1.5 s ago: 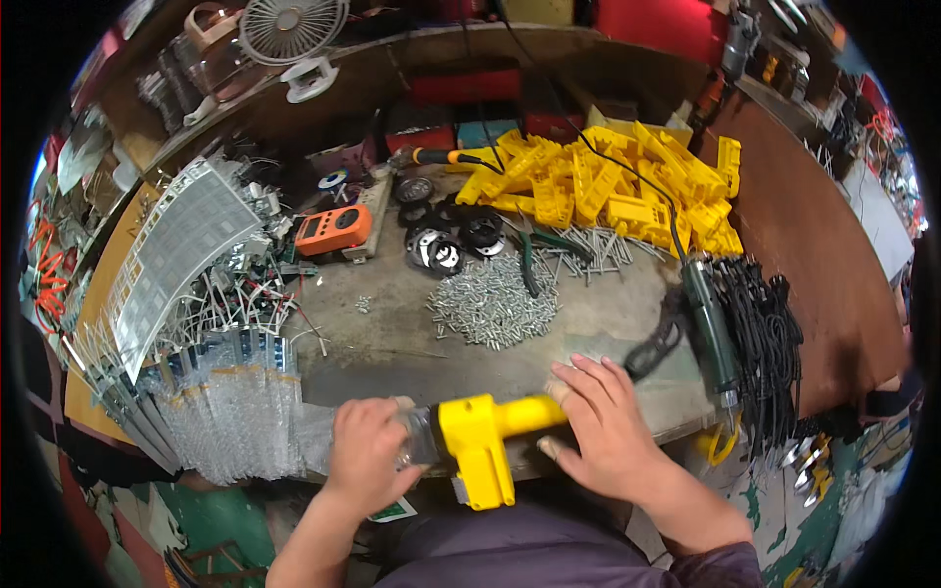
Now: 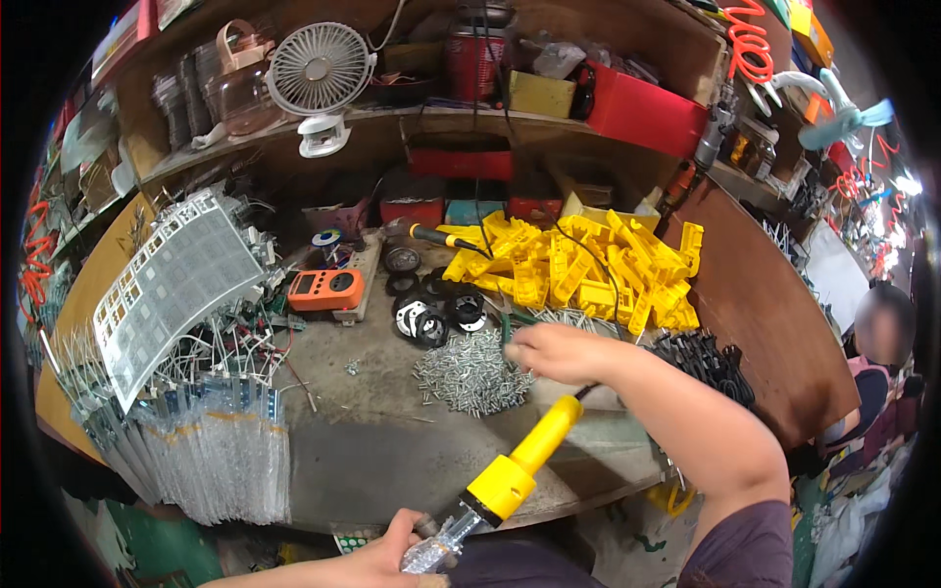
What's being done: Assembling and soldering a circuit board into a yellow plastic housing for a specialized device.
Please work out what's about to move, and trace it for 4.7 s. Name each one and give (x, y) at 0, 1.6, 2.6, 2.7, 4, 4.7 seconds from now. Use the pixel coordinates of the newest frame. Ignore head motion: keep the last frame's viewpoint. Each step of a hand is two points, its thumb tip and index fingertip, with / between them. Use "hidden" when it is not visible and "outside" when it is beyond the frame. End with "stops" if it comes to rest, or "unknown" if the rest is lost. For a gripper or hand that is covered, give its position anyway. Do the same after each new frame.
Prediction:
assembled yellow tool with bubble-wrapped plate and cord: (496, 490) (506, 464) (508, 463) (511, 462) (498, 458) (486, 452)
green-handled needle-nose pliers: (512, 326) (627, 455) (671, 471) (645, 494) (560, 498) (633, 437)
left hand: (447, 584)/(426, 530) (485, 566)/(452, 523) (493, 565)/(459, 525) (495, 564)/(461, 524) (487, 562)/(451, 521) (443, 552)/(449, 510)
right hand: (506, 355)/(521, 361) (659, 468)/(607, 468) (611, 507)/(656, 450) (569, 505)/(608, 457) (544, 509)/(558, 472) (589, 472)/(623, 419)

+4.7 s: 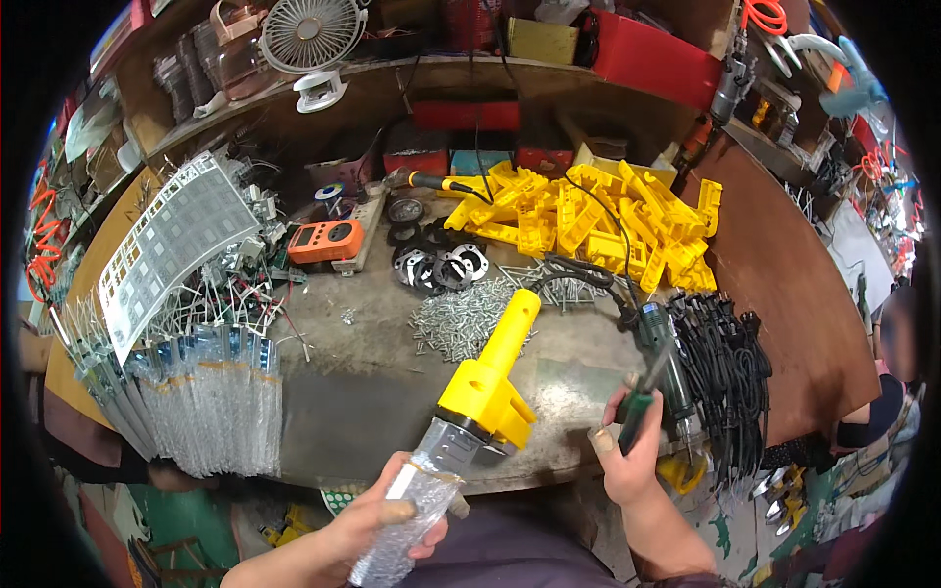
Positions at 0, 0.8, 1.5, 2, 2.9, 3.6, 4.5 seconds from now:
assembled yellow tool with bubble-wrapped plate and cord: (472, 401) (470, 416) (459, 404) (448, 419) (463, 414) stops
green-handled needle-nose pliers: (640, 400) (592, 422) (602, 394) (522, 299) (537, 395) (493, 443) (507, 279)
left hand: (419, 510)/(435, 465) (384, 491)/(441, 482) (400, 479)/(402, 420) (397, 514)/(390, 418) (399, 506)/(413, 415) (414, 486)/(409, 428) (410, 484)/(394, 427)
right hand: (589, 436)/(630, 380) (571, 485)/(563, 419) (580, 442)/(594, 395) (520, 341)/(541, 279) (532, 434)/(540, 386) (543, 438)/(510, 415) (603, 311)/(588, 282)

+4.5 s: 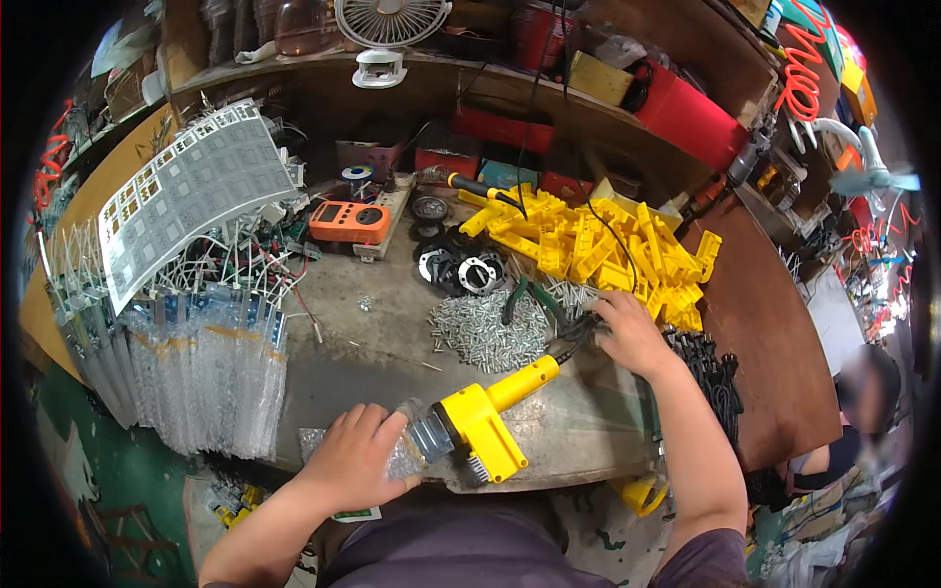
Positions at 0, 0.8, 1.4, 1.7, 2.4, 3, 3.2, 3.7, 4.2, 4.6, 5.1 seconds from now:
assembled yellow tool with bubble-wrapped plate and cord: (463, 417) (278, 550) (212, 520) (228, 518) (231, 523) (231, 523) (231, 523) (231, 523) hidden hidden hidden
bubble-wrapped metal heating plate with white wires: (256, 379) (256, 379) (256, 379) (256, 379) (256, 379) (345, 431) (369, 435) (368, 431) (391, 433) (415, 433) (409, 437)
black plastic ring spacer: hidden hidden hidden hidden hidden hidden (480, 275) (556, 389) (534, 427) (480, 445) (476, 446)
left hand: (410, 481)/(402, 422) (267, 538)/(254, 466) (203, 491)/(202, 484) (216, 514)/(220, 505) (340, 523)/(332, 509) (341, 464)/(337, 412) (396, 469)/(395, 418) (405, 467)/(392, 416) (435, 457)/(434, 405) (456, 474)/(465, 413) (480, 475)/(482, 416)
right hand: (604, 335)/(595, 308) (340, 493)/(313, 474) (400, 460)/(377, 430) (430, 451)/(413, 429) (254, 322)/(248, 292) (423, 331)/(442, 322) (477, 290)/(488, 275) (540, 400)/(559, 380) (531, 456)/(552, 408) (489, 471)/(493, 425) (528, 368)/(522, 351)

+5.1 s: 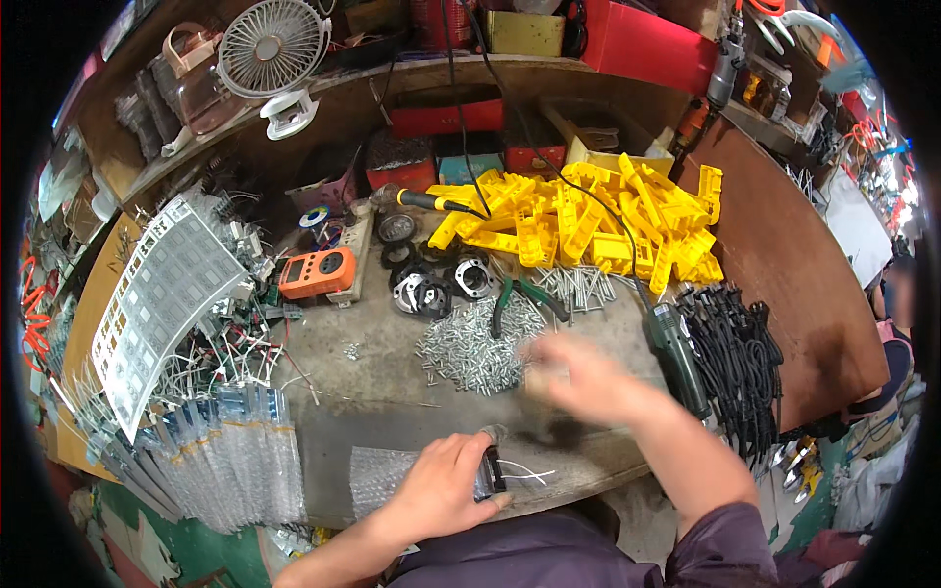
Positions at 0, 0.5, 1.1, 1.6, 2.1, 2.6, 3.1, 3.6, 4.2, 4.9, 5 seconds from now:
yellow plastic housing half with handle: hidden (543, 215) (527, 553) (505, 551) (501, 516) (506, 526) (441, 470) (468, 459) (491, 468) (564, 446) (559, 440)
long silver screw: hidden hidden hidden (594, 327) (528, 497) (535, 512) hidden hidden hidden hidden hidden
left hand: (505, 498)/(493, 441) (501, 495)/(490, 439) (492, 566)/(506, 497) (470, 558)/(474, 499) (473, 521)/(459, 466) (481, 529)/(485, 471) (418, 487)/(448, 457) (448, 476)/(454, 441) (448, 462)/(403, 412) (505, 497)/(495, 430) (506, 497)/(494, 429)
right hand: (529, 384)/(524, 362) (533, 203)/(534, 186) (580, 528)/(545, 509) (613, 338)/(608, 321) (551, 509)/(527, 491) (523, 455)/(514, 449) (557, 353)/(551, 340) (481, 491)/(482, 462) (524, 526)/(515, 489) (611, 472)/(593, 445) (610, 467)/(589, 440)

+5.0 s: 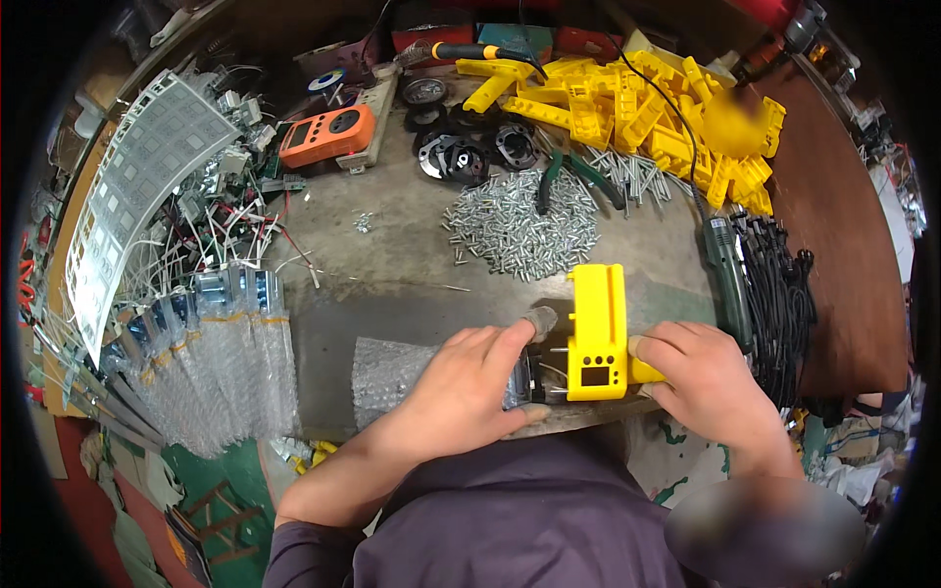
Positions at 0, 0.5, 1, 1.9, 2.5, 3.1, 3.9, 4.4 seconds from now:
bubble-wrapped metal heating plate with white wires: (434, 379) (438, 380) (434, 391) (439, 384) (443, 379) (435, 387) (461, 386) (444, 367)
black plastic ring spacer: (535, 376) (541, 381) (520, 381) (513, 382) (496, 377) (512, 379) (481, 370) (459, 356)
yellow plastic housing half with handle: (601, 347) (579, 352) (562, 352) (549, 355) (530, 351) (546, 350) (511, 336) (498, 322)
dark green electric screwdriver: (726, 282) (726, 282) (727, 273) (714, 311) (704, 312) (722, 327) (711, 342) (747, 310)
left hand: (533, 410)/(530, 326) (542, 413)/(551, 329) (525, 409)/(518, 321) (515, 417)/(503, 329) (503, 414)/(489, 331) (512, 415)/(510, 326) (472, 394)/(476, 301) (412, 361)/(410, 294)
right hand: (653, 388)/(638, 352) (628, 390)/(610, 351) (718, 315)/(749, 273) (753, 293)/(723, 294) (744, 300)/(700, 287) (767, 307)/(741, 300) (713, 325)/(700, 316) (750, 292)/(730, 270)

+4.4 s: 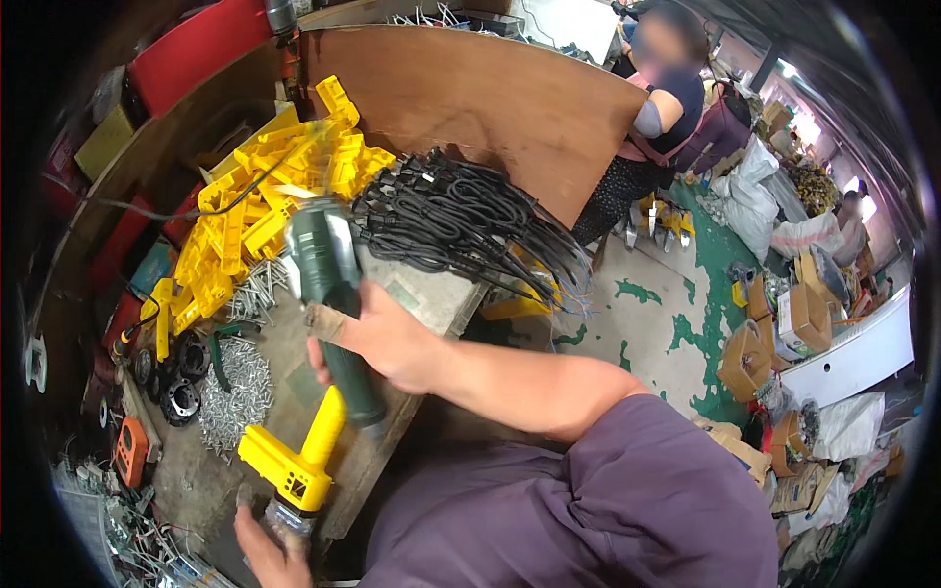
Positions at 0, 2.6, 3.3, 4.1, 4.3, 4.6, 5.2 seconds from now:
bubble-wrapped metal heating plate with white wires: (287, 526) (288, 560) (284, 544) (259, 570) stops
black plastic ring spacer: (294, 509) (315, 507) (303, 506) (293, 515) (290, 517) stops
yellow plastic housing half with handle: (297, 465) (350, 467) (337, 471) (330, 493) stops
bundled black power cord with plug: hidden hidden (472, 206) (312, 146) (179, 273) (235, 404) (215, 396)
right hand: (307, 315)/(304, 306) (361, 500)/(343, 497) (473, 204)/(482, 200) (302, 158)/(304, 144) (191, 314)/(198, 278) (281, 379)/(278, 364) (175, 501)/(171, 496)

